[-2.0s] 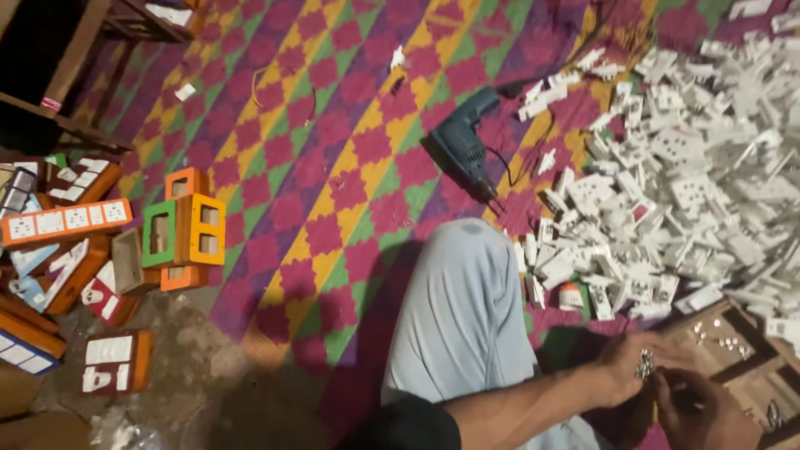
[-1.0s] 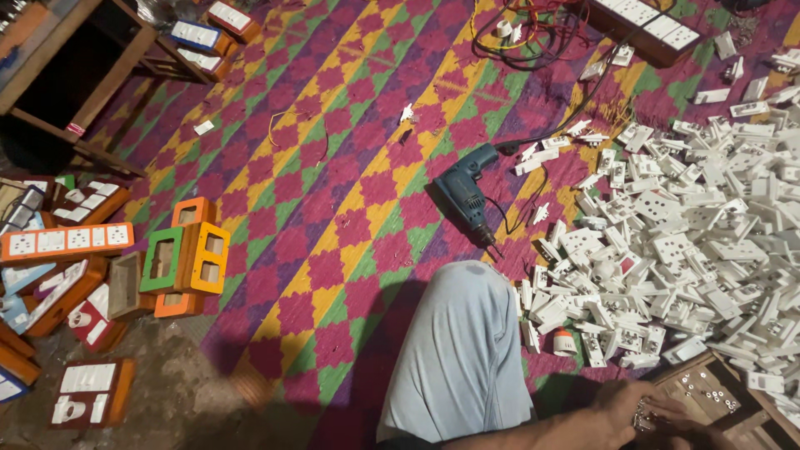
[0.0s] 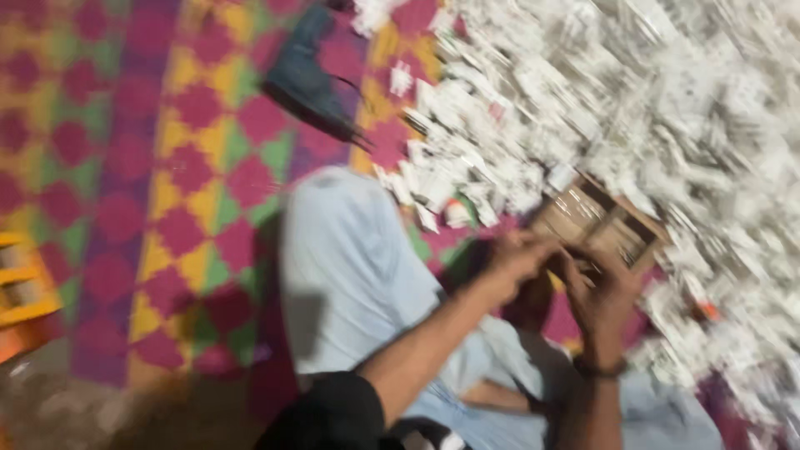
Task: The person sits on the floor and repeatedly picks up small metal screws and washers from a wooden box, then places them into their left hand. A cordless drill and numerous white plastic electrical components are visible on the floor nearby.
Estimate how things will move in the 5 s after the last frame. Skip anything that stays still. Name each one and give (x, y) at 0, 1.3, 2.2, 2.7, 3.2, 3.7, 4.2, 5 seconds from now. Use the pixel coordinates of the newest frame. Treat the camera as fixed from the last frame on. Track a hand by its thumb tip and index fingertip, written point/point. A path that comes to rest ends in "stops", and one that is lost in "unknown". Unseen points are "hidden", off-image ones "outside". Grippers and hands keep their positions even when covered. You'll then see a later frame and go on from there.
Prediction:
handful of small metal screws: hidden (519, 259) (513, 257) (514, 257) (507, 255) (485, 243) (503, 256) (508, 260)
left hand: (555, 242)/(554, 245) (528, 228)/(539, 234) (520, 224)/(537, 229) (518, 224)/(535, 229) (513, 224)/(529, 229) (482, 211)/(512, 211) (497, 219)/(531, 227) (507, 225)/(539, 234)
right hand: (564, 256)/(571, 246) (560, 248)/(592, 243) (553, 244)/(591, 238) (556, 240)/(593, 237) (554, 240)/(590, 235) (546, 239)/(547, 236) (558, 241)/(563, 237) (567, 244)/(587, 242)

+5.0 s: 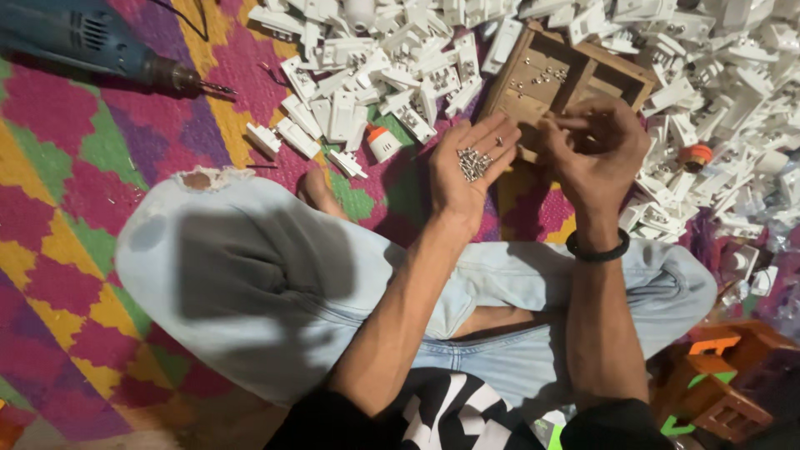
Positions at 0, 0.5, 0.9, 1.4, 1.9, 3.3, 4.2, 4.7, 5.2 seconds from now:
handful of small metal screws: (472, 162) (470, 162) (484, 166) (477, 162) (488, 155) (483, 158) (483, 161) (483, 160) (492, 166)
left hand: (460, 124)/(500, 116) (464, 126)/(498, 119) (485, 127)/(514, 126) (471, 121)/(508, 118) (479, 119)/(513, 115) (477, 116)/(522, 118) (478, 120)/(512, 119) (477, 120)/(513, 119) (491, 126)/(526, 127)
right hand: (536, 128)/(559, 117) (577, 117)/(595, 105) (517, 161)/(522, 143) (539, 137)/(551, 128) (539, 135)/(580, 109) (529, 157)/(527, 144) (542, 131)/(572, 116) (566, 129)/(598, 111) (519, 174)/(517, 156)

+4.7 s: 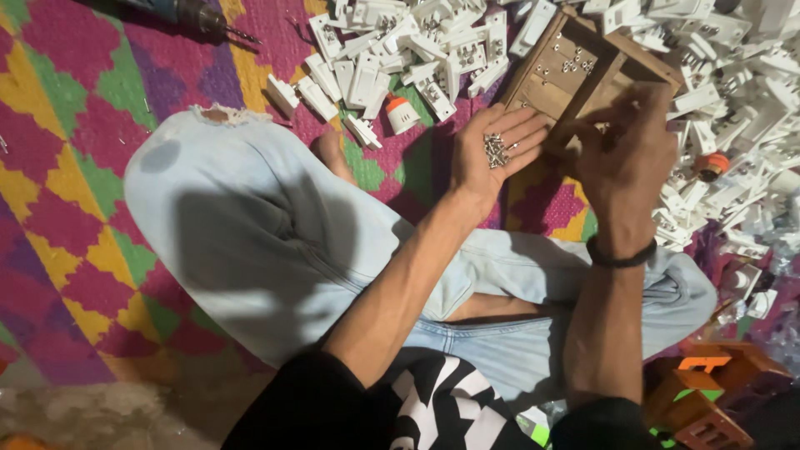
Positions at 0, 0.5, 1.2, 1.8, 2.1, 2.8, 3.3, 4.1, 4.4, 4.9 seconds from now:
handful of small metal screws: (495, 150) (504, 156) (508, 156) (494, 141) (494, 139) (492, 139) (491, 136) (499, 148) (482, 144) (477, 141)
left hand: (495, 107)/(530, 112) (508, 114)/(543, 120) (515, 119)/(541, 122) (540, 129)/(544, 120) (543, 126)/(544, 119) (542, 126)/(541, 115) (538, 122)/(538, 114) (497, 98)/(528, 107) (482, 95)/(514, 102) (468, 88)/(514, 99)
right hand: (583, 124)/(618, 109) (531, 164)/(532, 146) (540, 146)/(582, 132) (539, 140)/(569, 133) (546, 146)/(555, 132) (570, 136)/(573, 127) (554, 140)/(573, 125) (549, 122)/(595, 116) (540, 121)/(583, 119) (531, 151)/(541, 129)

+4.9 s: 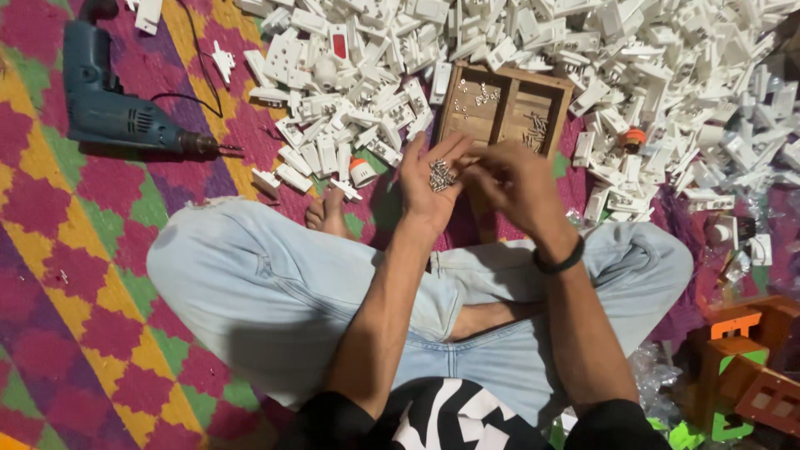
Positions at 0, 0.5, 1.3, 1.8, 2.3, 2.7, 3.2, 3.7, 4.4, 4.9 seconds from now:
handful of small metal screws: (441, 175) (437, 182) (436, 175) (437, 184) (432, 184) (426, 182) (437, 177) stops
left hand: (417, 136)/(461, 135) (430, 145)/(459, 146) (442, 155)/(461, 147) (443, 155)/(463, 153) (439, 158)/(458, 147) (434, 157)/(455, 147) (431, 137)/(469, 143) (439, 142)/(473, 148) (438, 140)/(466, 144) (435, 139)/(462, 144)
right hand: (481, 167)/(482, 147) (478, 160)/(479, 152) (474, 145)/(495, 129) (475, 143)/(500, 126) (470, 141)/(496, 126) (469, 145)/(494, 128) (463, 178)/(462, 159) (464, 170)/(468, 159) (480, 148)/(506, 139) (481, 144)/(511, 126)

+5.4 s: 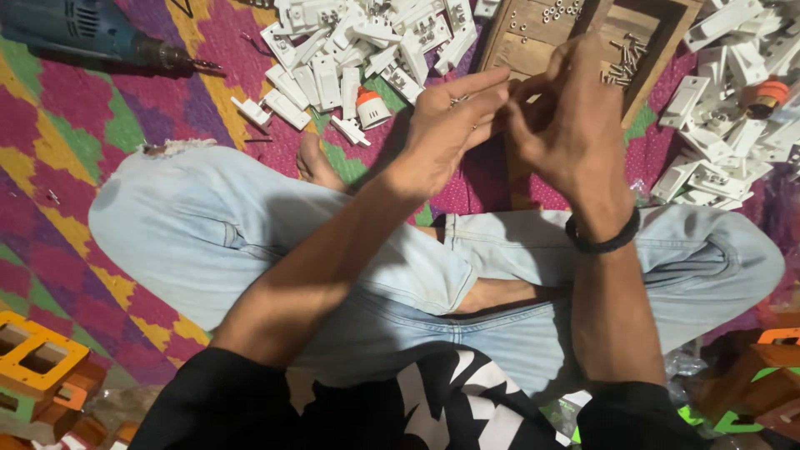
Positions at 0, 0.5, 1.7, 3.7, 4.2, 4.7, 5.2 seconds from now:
handful of small metal screws: (460, 103) (468, 124) (458, 123) hidden (462, 126) (465, 136) (476, 129)
left hand: (494, 92)/(507, 75) (490, 77)/(505, 76) (483, 79)/(496, 70) (514, 53)/(538, 18) (438, 94)/(474, 80) (429, 96)/(483, 75) (455, 88)/(495, 75)
right hand: (508, 102)/(554, 77) (523, 95)/(576, 79) (515, 93)/(565, 59) (616, 19)/(627, 29) (575, 98)/(585, 81) (518, 85)/(519, 63) (532, 78)/(547, 64)

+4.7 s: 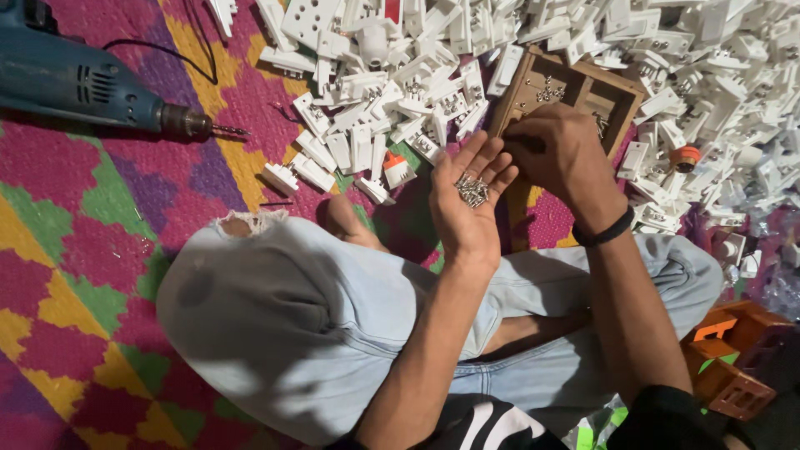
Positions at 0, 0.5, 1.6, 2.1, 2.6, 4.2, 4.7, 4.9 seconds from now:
handful of small metal screws: (471, 190) (475, 183) hidden (489, 178) (480, 181) hidden hidden hidden
left hand: (440, 156)/(481, 138) (456, 149)/(488, 137) (489, 90)/(507, 81) (471, 134)/(509, 137) (467, 137)/(501, 132) unknown

